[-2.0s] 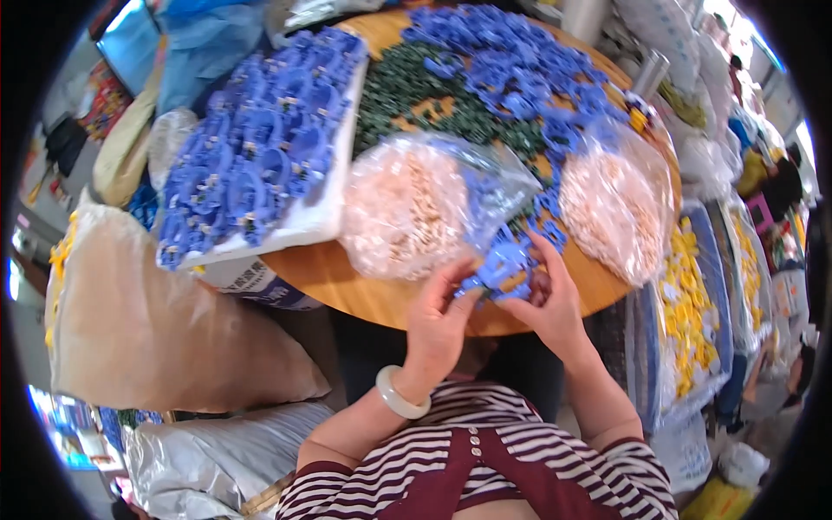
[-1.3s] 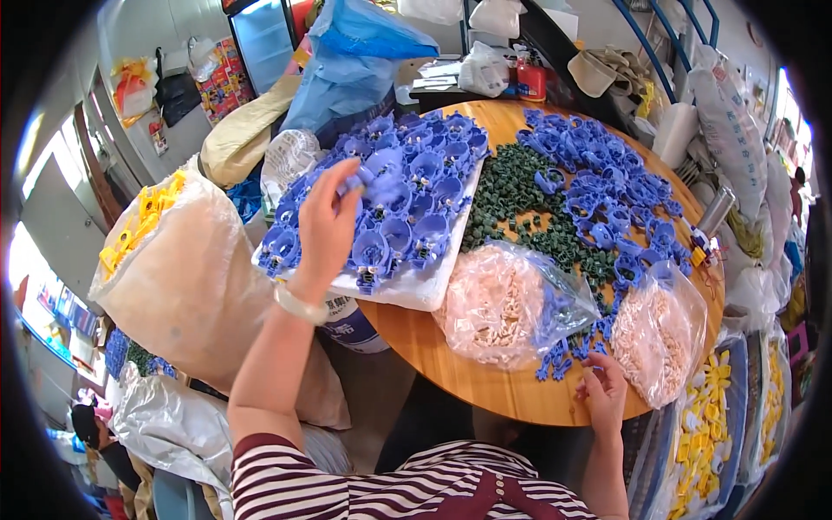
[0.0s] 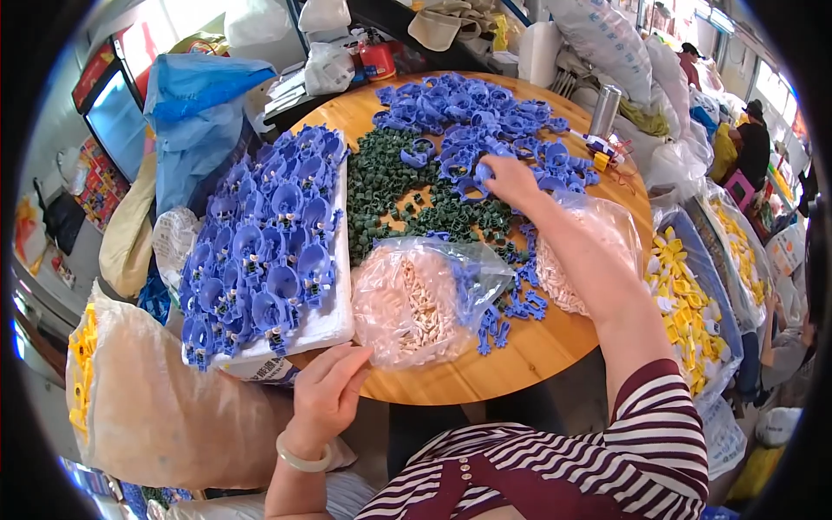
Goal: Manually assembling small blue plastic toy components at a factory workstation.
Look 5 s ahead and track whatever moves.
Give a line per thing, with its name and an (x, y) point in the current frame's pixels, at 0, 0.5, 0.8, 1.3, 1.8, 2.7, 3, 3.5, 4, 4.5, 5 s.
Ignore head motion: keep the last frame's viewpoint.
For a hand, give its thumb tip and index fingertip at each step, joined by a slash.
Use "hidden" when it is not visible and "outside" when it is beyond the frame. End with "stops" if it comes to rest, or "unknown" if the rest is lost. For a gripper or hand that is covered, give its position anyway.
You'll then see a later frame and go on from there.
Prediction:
blue plastic ring housing: (478, 174) (517, 310) (512, 342) (497, 327) (500, 308) (503, 308) (504, 309) (505, 312) (508, 317) (505, 316) (510, 328)
small dark green plastic cap: hidden hidden hidden (525, 258) (510, 335) (505, 337) (503, 340) (506, 340) (509, 344) (506, 341) (510, 351)
left hand: (358, 366)/(365, 350) (493, 310)/(502, 277) (492, 338)/(502, 317) (472, 322)/(494, 306) (472, 306)/(489, 287) (481, 311)/(491, 283) (481, 312)/(490, 284) (481, 315)/(491, 287) (485, 321)/(495, 292) (479, 319)/(493, 293) (484, 323)/(509, 306)
right hand: (486, 181)/(485, 164) (522, 289)/(499, 283) (533, 246)/(528, 239) (530, 270)/(523, 254) (521, 343)/(514, 328) (516, 342)/(517, 330) (515, 342)/(510, 329) (518, 339)/(517, 334) (520, 339)/(521, 335) (516, 340)/(520, 329) (535, 318)/(537, 296)

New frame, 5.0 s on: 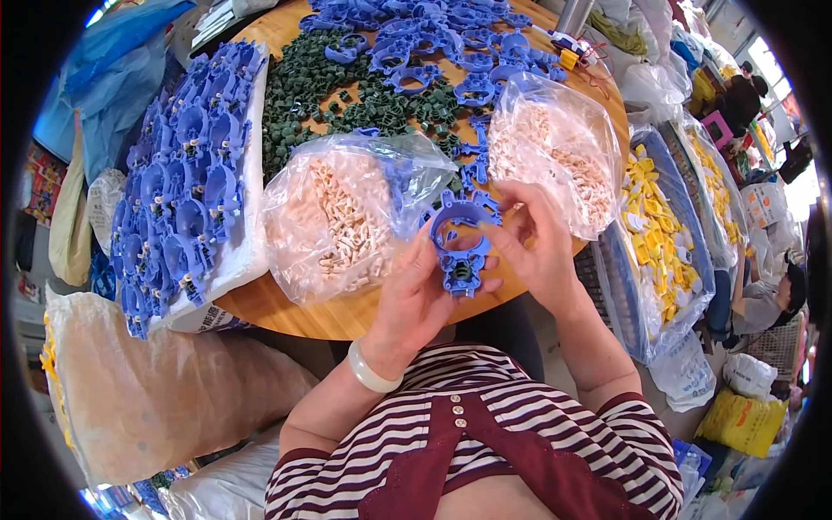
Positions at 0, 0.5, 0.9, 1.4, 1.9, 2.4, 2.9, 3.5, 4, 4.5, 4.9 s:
blue plastic ring housing: (460, 242) (443, 281) (433, 289) (431, 280) (432, 269) (428, 258) (429, 262) stops
small dark green plastic cap: (462, 272) (445, 310) (435, 319) (432, 310) (435, 301) (435, 289) (437, 295) (435, 295) (434, 295) hidden hidden
small pale pink plastic pin: hidden hidden hidden (367, 196) (424, 205) (432, 273) (429, 278) (426, 283) (422, 280) (417, 287) (422, 294)
left hand: (424, 237)/(458, 214) (413, 282)/(440, 241) (402, 298)/(437, 253) (397, 285)/(432, 247) (394, 273)/(428, 238) (393, 265)/(421, 226) (395, 266)/(421, 229) (395, 267)/(419, 231) (395, 266)/(418, 232) (401, 274)/(425, 236) (400, 271)/(424, 235)
right hand: (492, 230)/(495, 201) (465, 221)/(456, 210) (360, 212)/(357, 209) (371, 194)/(368, 195) (447, 207)/(434, 198) (449, 277)/(436, 257) (456, 293)/(430, 281) (444, 287)/(435, 272) (457, 292)/(440, 281) (451, 309)/(431, 298) (437, 296)/(426, 287)

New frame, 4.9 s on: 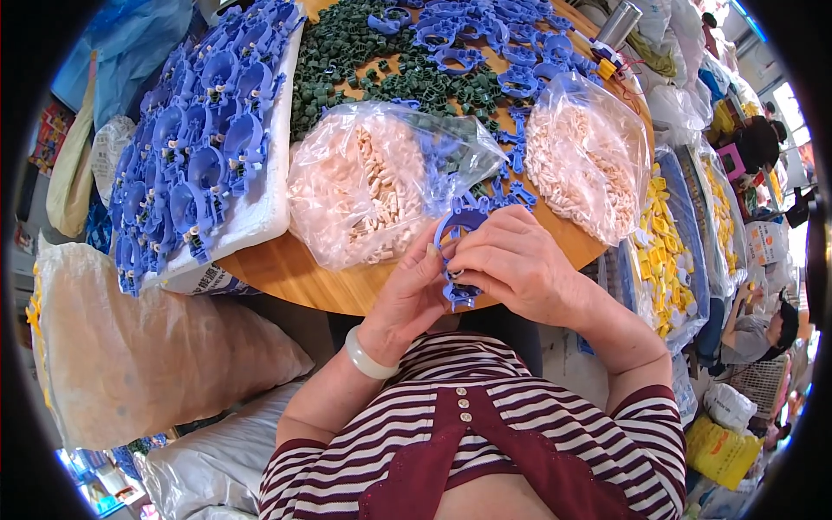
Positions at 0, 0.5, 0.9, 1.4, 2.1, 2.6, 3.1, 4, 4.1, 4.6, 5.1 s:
left hand: (434, 248)/(457, 215) (436, 248)/(454, 212) (430, 250)/(448, 210) (432, 253)/(452, 212) (433, 252)/(456, 212) (435, 253)/(452, 209) (448, 282)/(432, 204) (448, 287)/(433, 203) (453, 288)/(430, 205) (454, 293)/(435, 205) (443, 279)/(430, 204)
right hand: (468, 279)/(461, 267) (471, 280)/(464, 269) (470, 280)/(466, 268) (484, 288)/(468, 274) (468, 279)/(465, 267) (469, 279)/(470, 265) (472, 279)/(476, 270) (472, 283)/(481, 278) (470, 284)/(481, 279) (470, 287)/(476, 281) (463, 279)/(471, 271)

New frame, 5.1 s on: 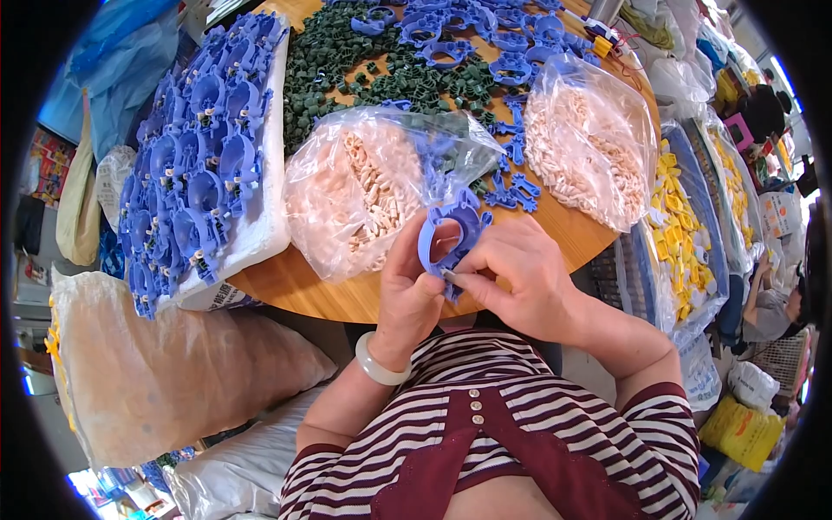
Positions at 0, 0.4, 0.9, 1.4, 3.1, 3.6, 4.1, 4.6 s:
blue plastic ring housing: (450, 242) (450, 239) (450, 239) (448, 241) (477, 242) (475, 243) (477, 243) (481, 243)
small dark green plastic cap: hidden hidden hidden (456, 276) (473, 278) stops
small pale pink plastic pin: (447, 273) (450, 269) (447, 270) (444, 270) (462, 268) (460, 264) (464, 266) (467, 266)
small pale pink plastic pin: hidden hidden hidden hidden (598, 195) (540, 241) (546, 233) (538, 251)
left hand: (444, 284)/(428, 206) (436, 272)/(428, 202) (438, 273)/(427, 204) (423, 266)/(438, 208) (436, 249)/(470, 227) (435, 242)/(468, 220) stops
right hand: (466, 280)/(473, 273) (467, 273)/(479, 269) (466, 276)/(475, 272) (470, 274)/(474, 262) (601, 200)/(604, 191) (547, 250)/(547, 237) (551, 242)/(556, 239) (549, 250)/(541, 242)

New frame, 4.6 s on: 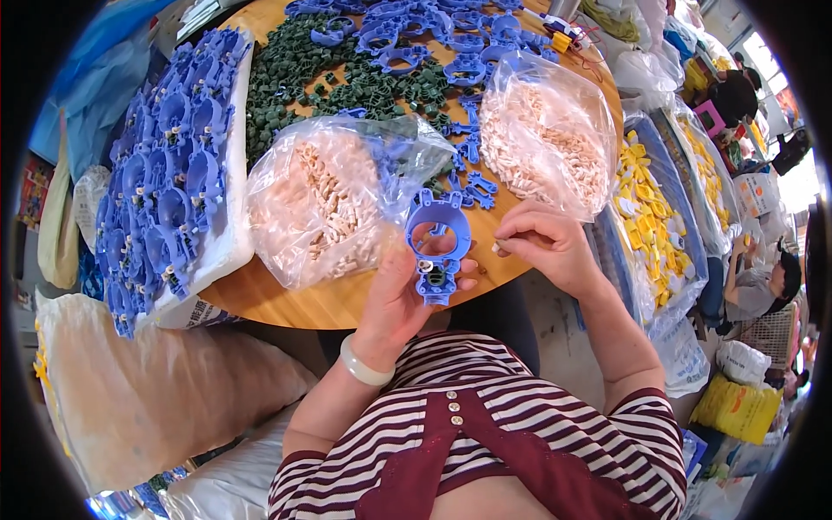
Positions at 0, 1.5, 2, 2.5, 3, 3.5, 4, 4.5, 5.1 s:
blue plastic ring housing: (438, 243) (443, 249) (443, 250) (441, 250) (439, 246) (439, 246) (440, 249) (463, 252) (471, 258)
small dark green plastic cap: (435, 277) (446, 282) (447, 283) (447, 284) (441, 280) (442, 279) (438, 281) (457, 282) (457, 277)
small pale pink plastic pin: (425, 266) (437, 276) (439, 278) (437, 278) (430, 270) (430, 269) (425, 270) hidden hidden
small pale pink plastic pin: (497, 247) (460, 270) (458, 272) (455, 271) (451, 267) (451, 269) (451, 271) (472, 272) hidden
left hand: (397, 245)/(430, 221) (420, 268)/(434, 215) (420, 271)/(433, 215) (418, 269)/(434, 217) (406, 254)/(434, 220) (403, 247)/(430, 215) (402, 246)/(443, 222) (452, 302)/(436, 243) (444, 277)/(452, 245)
right hand: (509, 245)/(500, 238) (470, 273)/(468, 261) (472, 277)/(466, 262) (473, 279)/(461, 266) (467, 274)/(455, 258) (473, 283)/(452, 264) (472, 230)/(466, 193) (475, 219)/(474, 210) (490, 241)/(485, 237)

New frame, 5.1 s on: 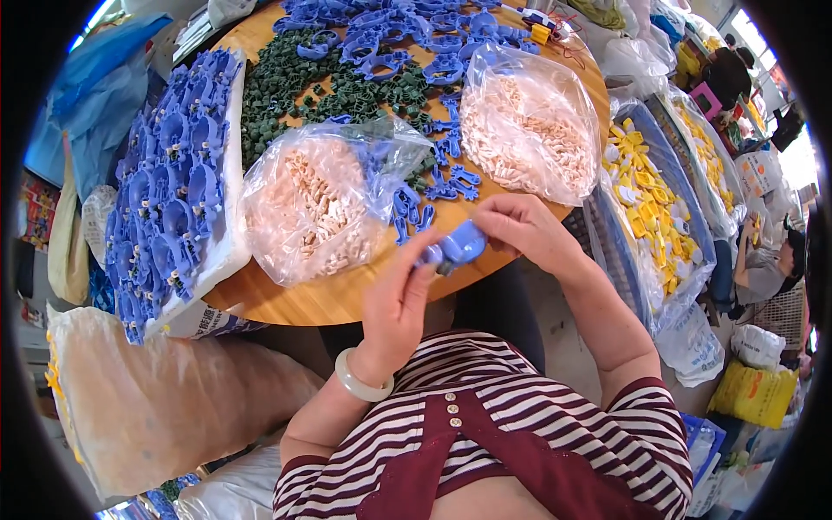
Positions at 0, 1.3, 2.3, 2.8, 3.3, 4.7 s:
small dark green plastic cap: (443, 266) (428, 256) (429, 256) (430, 256) (432, 257) (438, 261)
left hand: (428, 266)/(434, 235) (413, 244)/(423, 223) (418, 244)/(422, 222) (420, 249)/(423, 223) (424, 252)/(424, 225) (432, 258)/(430, 230)
right hand: (474, 230)/(470, 228) (477, 221)/(478, 221) (482, 239)/(475, 231) (474, 240)/(462, 234) (476, 247)/(465, 237) (459, 260)/(451, 226)

